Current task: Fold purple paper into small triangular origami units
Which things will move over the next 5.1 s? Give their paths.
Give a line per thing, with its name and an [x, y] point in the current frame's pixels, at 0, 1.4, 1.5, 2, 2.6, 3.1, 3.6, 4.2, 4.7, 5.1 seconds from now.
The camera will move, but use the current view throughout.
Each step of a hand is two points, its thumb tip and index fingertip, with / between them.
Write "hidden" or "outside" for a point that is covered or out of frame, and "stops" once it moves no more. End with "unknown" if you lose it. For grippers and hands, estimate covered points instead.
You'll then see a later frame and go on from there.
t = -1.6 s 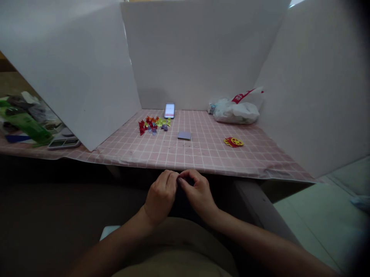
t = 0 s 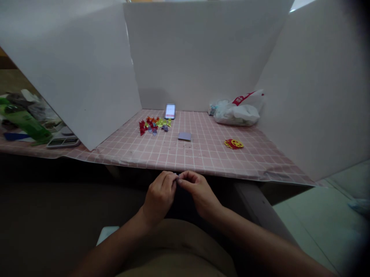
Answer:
small purple origami unit: [177, 178] [163, 143] [163, 143] [162, 146] [164, 145] [163, 141] stops
left hand: [175, 179]/[179, 180] [160, 143]/[162, 143] [159, 143]/[162, 143] [157, 144]/[160, 144] [160, 145]/[163, 142] [160, 140]/[162, 137] [160, 141]/[161, 137] [158, 142]/[162, 139] [158, 143]/[161, 141] [157, 142]/[161, 143]
right hand: [179, 181]/[180, 182] [164, 145]/[164, 146] [164, 145]/[163, 146] [164, 146]/[162, 148] [164, 142]/[164, 144] [164, 139]/[163, 140] [163, 137]/[162, 138] [164, 138]/[161, 137] stops

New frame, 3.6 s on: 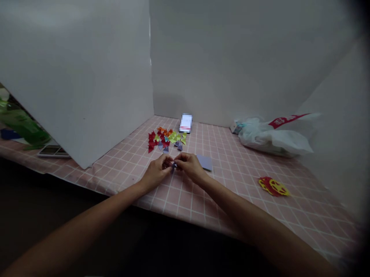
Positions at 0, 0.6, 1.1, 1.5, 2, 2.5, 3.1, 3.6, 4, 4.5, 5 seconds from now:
small purple origami unit: [174, 165] [173, 165] [172, 164] [172, 165] [173, 166] [173, 165] [177, 148] [172, 148] stops
left hand: [172, 168]/[173, 162] [169, 167]/[174, 164] [168, 168]/[172, 165] [168, 166]/[172, 168] [169, 166]/[172, 167] [170, 166]/[171, 167] [174, 148]/[174, 149] unknown
right hand: [176, 162]/[175, 164] [177, 162]/[174, 161] [177, 162]/[174, 161] [177, 163]/[174, 164] [181, 163]/[177, 163] [176, 168]/[174, 167] [184, 154]/[183, 153] [206, 163]/[205, 161] [206, 170]/[203, 163] [206, 169]/[204, 164] [210, 167]/[205, 163]

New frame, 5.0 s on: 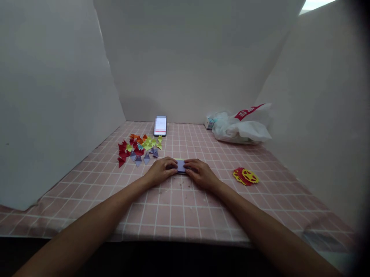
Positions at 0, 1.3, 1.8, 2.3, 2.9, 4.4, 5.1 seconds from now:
small purple origami unit: [147, 157] [146, 156] [151, 159] [147, 158] [148, 160] [155, 167] [154, 174]
left hand: [176, 170]/[179, 169] [144, 155]/[145, 154] [149, 159]/[151, 159] [145, 158]/[146, 161] [146, 157]/[146, 160] [149, 167]/[152, 168] [150, 171]/[152, 174]
right hand: [187, 170]/[182, 168] [187, 170]/[182, 168] [187, 171]/[182, 168] [187, 171]/[182, 168] [187, 168]/[184, 164] [164, 168]/[162, 169] [159, 173]/[157, 173]

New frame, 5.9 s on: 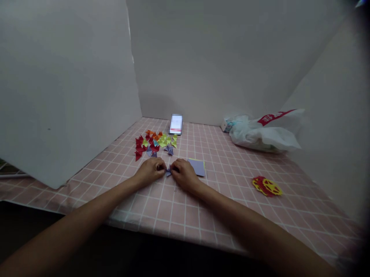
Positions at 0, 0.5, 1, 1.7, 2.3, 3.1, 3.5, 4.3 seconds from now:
small purple origami unit: [168, 172] [166, 159] [161, 154] stops
left hand: [162, 170]/[165, 171] [161, 156]/[162, 158] unknown
right hand: [173, 170]/[171, 172] [175, 162]/[172, 161] [197, 164]/[195, 166] [203, 170]/[201, 170] [202, 175]/[200, 171] [203, 172]/[200, 171] stops

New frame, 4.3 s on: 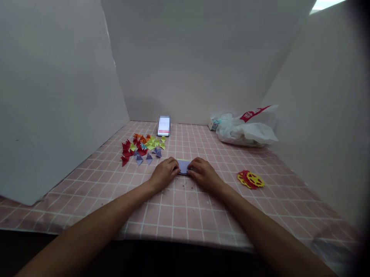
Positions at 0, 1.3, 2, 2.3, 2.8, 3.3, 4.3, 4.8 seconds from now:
purple paper sheet: [183, 166] [177, 224] outside outside outside outside outside outside
left hand: [179, 169]/[179, 172] [173, 204]/[168, 208] [161, 264]/[160, 250] outside/[161, 272] outside outside outside outside
right hand: [188, 171]/[187, 171] [181, 210]/[187, 213] outside/[176, 261] outside outside outside outside outside

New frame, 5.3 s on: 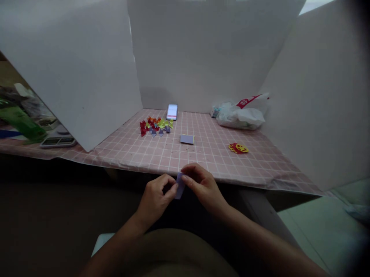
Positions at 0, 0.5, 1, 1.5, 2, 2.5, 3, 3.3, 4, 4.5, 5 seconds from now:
right hand: [182, 177]/[182, 172] [182, 178]/[184, 182] [183, 178]/[184, 177] [183, 177]/[185, 182] [187, 174]/[189, 180] [183, 178]/[185, 184] [177, 178]/[178, 187] [181, 177]/[185, 189] [174, 184]/[178, 193] [179, 180]/[183, 187] [176, 181]/[178, 177]

